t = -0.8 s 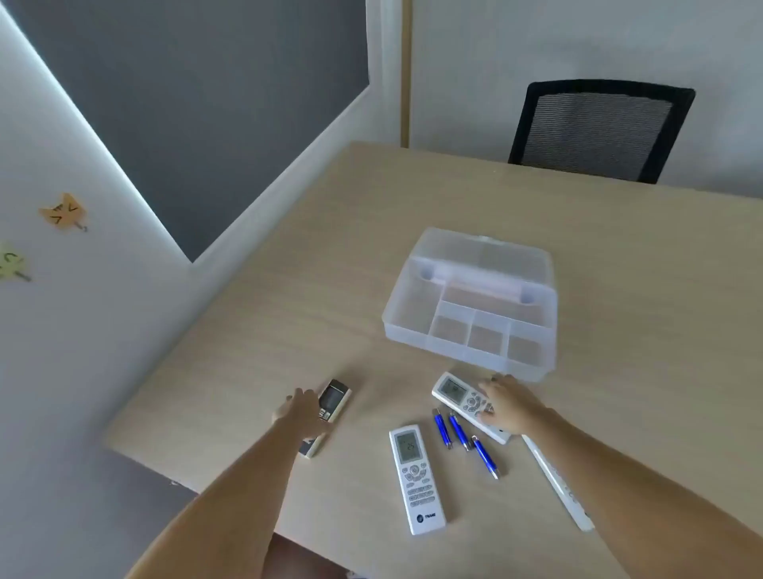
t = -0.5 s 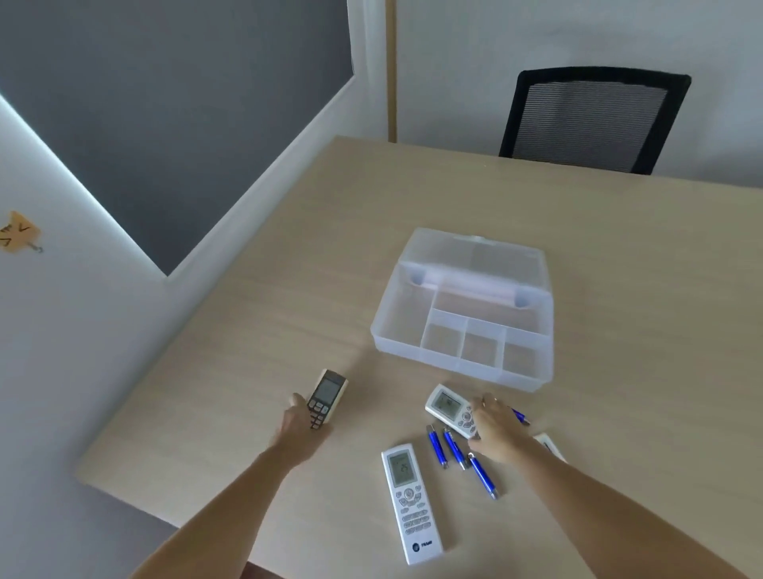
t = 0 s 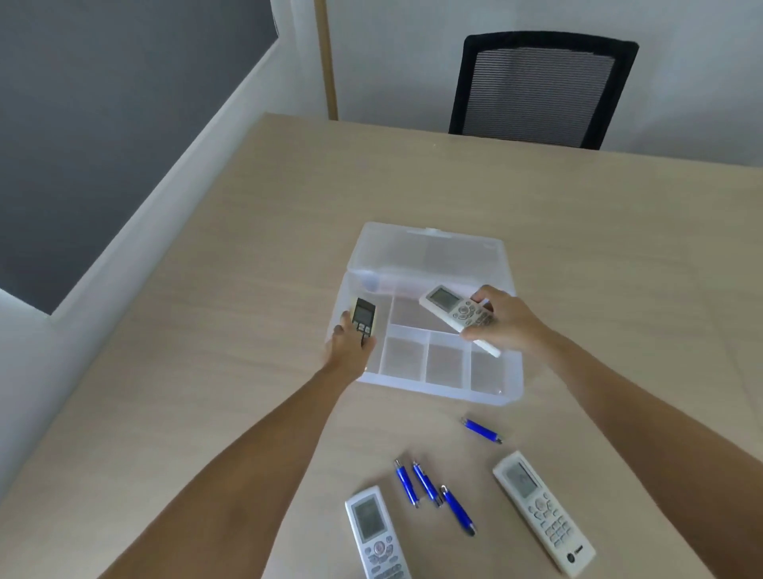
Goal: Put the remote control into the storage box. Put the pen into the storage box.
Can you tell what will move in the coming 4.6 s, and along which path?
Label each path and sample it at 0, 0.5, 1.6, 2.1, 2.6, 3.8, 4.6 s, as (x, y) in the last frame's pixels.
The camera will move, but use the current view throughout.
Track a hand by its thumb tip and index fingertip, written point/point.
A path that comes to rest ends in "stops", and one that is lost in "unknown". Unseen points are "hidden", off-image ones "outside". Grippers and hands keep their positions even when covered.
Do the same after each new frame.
small dark-faced remote control: (361, 326) (373, 335) (374, 346) stops
white remote control: (460, 319) (432, 316) (433, 328) (433, 328) hidden hidden hidden
white remote control with dark logo: (380, 548) (380, 548) (380, 549) (366, 339) (359, 325) (436, 319) (437, 317)
long off-white remote control: (544, 512) (544, 512) (539, 514) (509, 354) (436, 316) hidden hidden
blue pen: (483, 430) (483, 430) (483, 430) (483, 430) (483, 430) (483, 430) (481, 506)
left hand: (371, 336)/(347, 315) (369, 340)/(357, 336) (345, 549)/(379, 514) (361, 384)/(343, 357) (363, 358)/(342, 336) (415, 304)/(424, 300) (400, 517)/(398, 511)
right hand: (463, 337)/(470, 310) (438, 332)/(431, 312) (527, 538)/(549, 498) (510, 354)/(512, 344) (436, 313)/(432, 304) (520, 328)/(510, 324) (478, 516)/(499, 521)

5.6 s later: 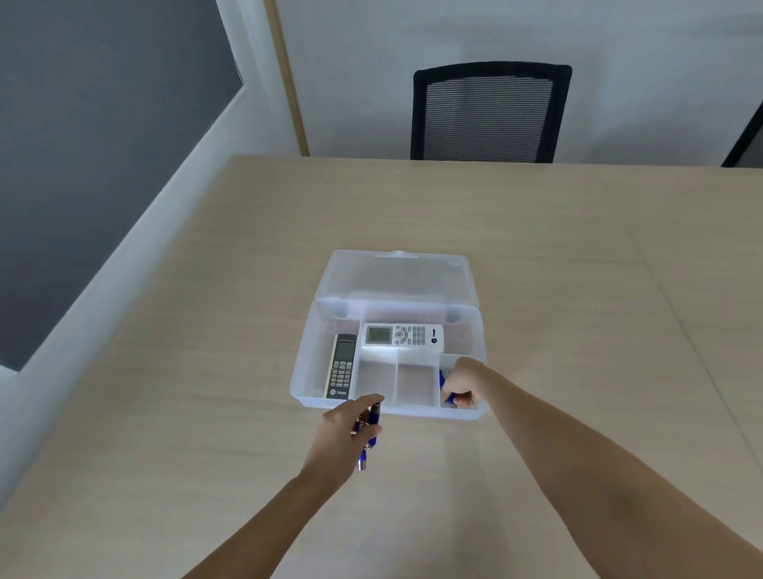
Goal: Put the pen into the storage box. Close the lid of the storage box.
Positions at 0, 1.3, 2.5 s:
blue pen: (361, 444) (462, 397) hidden
blue pen: (373, 425) (472, 396) hidden
left hand: (372, 427)/(385, 407) (361, 399)/(331, 365) (341, 399)/(306, 369)
right hand: (446, 405)/(449, 402) (464, 299)/(474, 302) (433, 403)/(489, 360)

